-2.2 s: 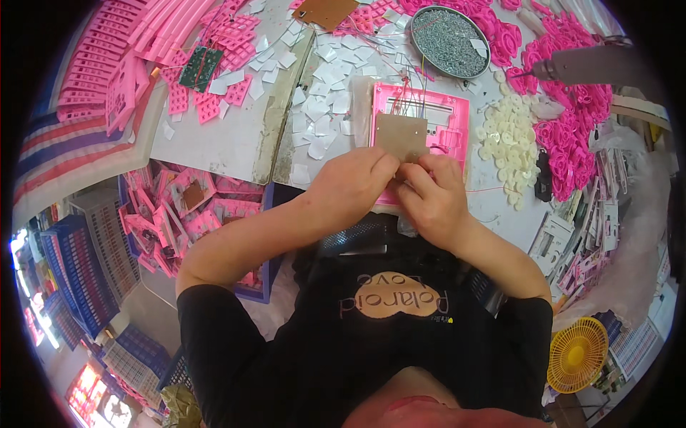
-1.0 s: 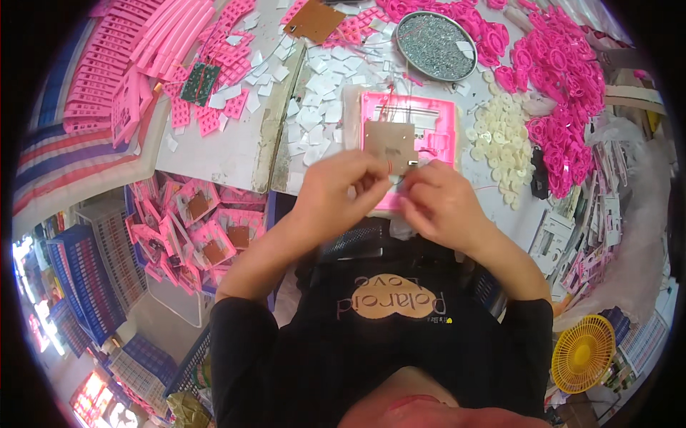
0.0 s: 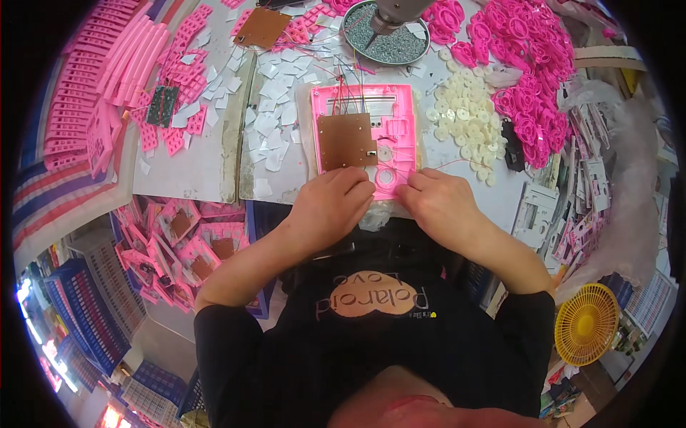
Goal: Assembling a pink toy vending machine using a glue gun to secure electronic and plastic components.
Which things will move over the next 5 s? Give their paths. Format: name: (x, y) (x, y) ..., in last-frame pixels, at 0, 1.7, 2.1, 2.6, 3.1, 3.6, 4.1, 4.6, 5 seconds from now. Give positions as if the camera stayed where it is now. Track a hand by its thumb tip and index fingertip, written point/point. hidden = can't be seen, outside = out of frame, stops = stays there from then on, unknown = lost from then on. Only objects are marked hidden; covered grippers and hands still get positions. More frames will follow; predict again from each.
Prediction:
brown circuit board with wires: (346, 140) (349, 146) (353, 148) (355, 153) (350, 164) (348, 154) stops
left hand: (368, 202)/(373, 190) (355, 96)/(354, 82) (357, 101)/(359, 91) (362, 116)/(361, 113) (370, 138)/(371, 134) (367, 118)/(365, 111) (365, 113)/(362, 108) (361, 117)/(358, 113) (368, 122)/(365, 117)
right hand: (407, 201)/(406, 192) (374, 122)/(368, 111) (383, 129)/(383, 120) (382, 152)/(390, 148) (388, 145)/(391, 137) (381, 130)/(383, 120) (383, 129)/(382, 121) (395, 143)/(386, 130) (394, 140)/(388, 129)

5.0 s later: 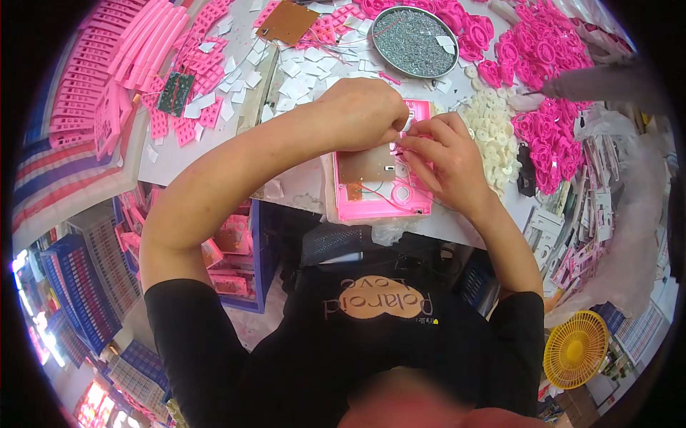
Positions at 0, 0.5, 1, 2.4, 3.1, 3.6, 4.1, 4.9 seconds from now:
left hand: (388, 133)/(385, 127) (391, 133)/(381, 130) (385, 127)/(380, 126) (362, 82)/(353, 73) (380, 125)/(378, 119) (360, 141)/(356, 139) (363, 157)/(357, 155) (368, 121)/(361, 112)
right hand: (412, 154)/(408, 143) (415, 157)/(414, 146) (414, 156)/(412, 146) (441, 133)/(435, 115) (412, 150)/(409, 142) (406, 141)/(405, 134) (404, 143)/(407, 134) (414, 165)/(406, 153)

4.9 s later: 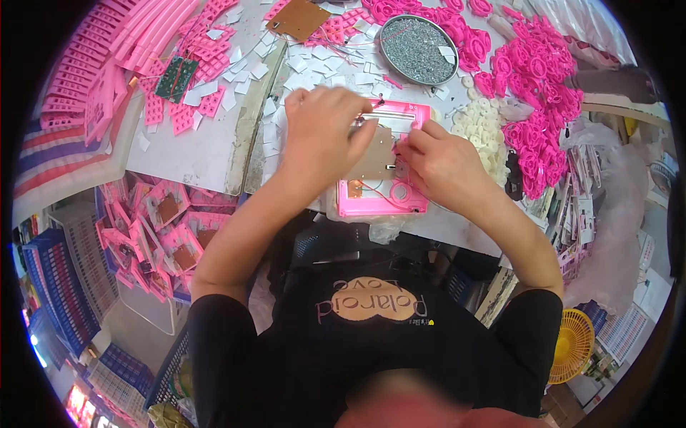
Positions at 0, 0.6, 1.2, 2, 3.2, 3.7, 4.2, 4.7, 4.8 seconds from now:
white plastic mechanism: hidden hidden hidden hidden (410, 160) (384, 133) (386, 135) (375, 136) (377, 135)
left hand: (370, 122)/(365, 112) (386, 125)/(380, 116) (372, 129)/(369, 123) (363, 142)/(365, 136) (353, 130)/(349, 128) (360, 134)/(361, 127) (365, 127)/(363, 119) stops
right hand: (411, 166)/(403, 155) (412, 149)/(407, 136) (388, 139)/(390, 118) (474, 3)/outside (423, 170)/(416, 131) (406, 143)/(405, 115) (401, 150)/(396, 123) stops

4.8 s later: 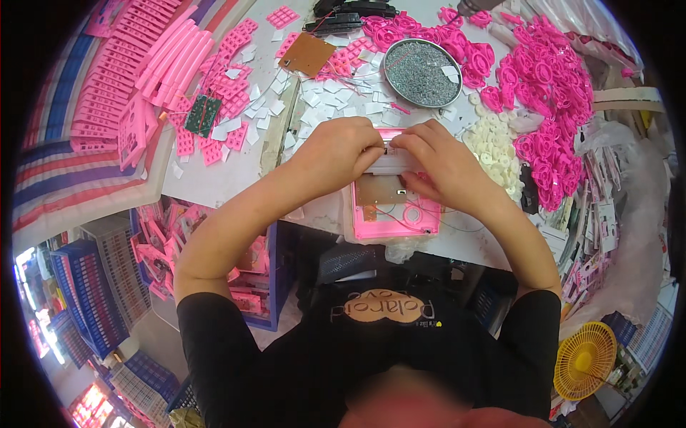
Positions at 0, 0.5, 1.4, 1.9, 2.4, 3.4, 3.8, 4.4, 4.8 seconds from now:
white plastic mechanism: (388, 162) (384, 163) (383, 163) (396, 153) (396, 153) (401, 153) (390, 156) (380, 153) (394, 151)
gray electric screwdriver: (477, 5) (477, 5) (477, 5) outside (589, 106) (557, 193) (508, 143) (480, 164) (586, 36)
left hand: (376, 156)/(374, 148) (375, 151)/(369, 145) (387, 146)/(381, 142) (417, 83)/(411, 78) (422, 126)/(415, 120) (394, 183)/(390, 158) (382, 173)/(379, 147) (382, 174)/(379, 153) (380, 175)/(374, 148)
right hand: (412, 175)/(399, 149) (408, 175)/(395, 150) (409, 173)/(403, 154) outside (540, 109)/(535, 58) (458, 189)/(466, 145) (398, 136)/(409, 111) (376, 161)/(381, 141) (416, 166)/(402, 130)

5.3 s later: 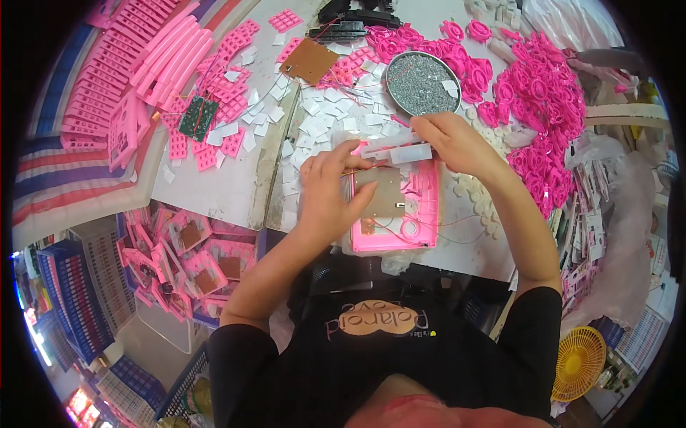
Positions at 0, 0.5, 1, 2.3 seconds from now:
gray electric screwdriver: (590, 61) (590, 61) (522, 85) (573, 196)
left hand: (366, 184)/(357, 144) (368, 187)/(370, 153) (407, 86)/(401, 84) (410, 189)/(414, 182)
right hand: (413, 124)/(419, 135) (410, 171)/(399, 138) (483, 96)/(468, 81) (482, 208)/(500, 145)

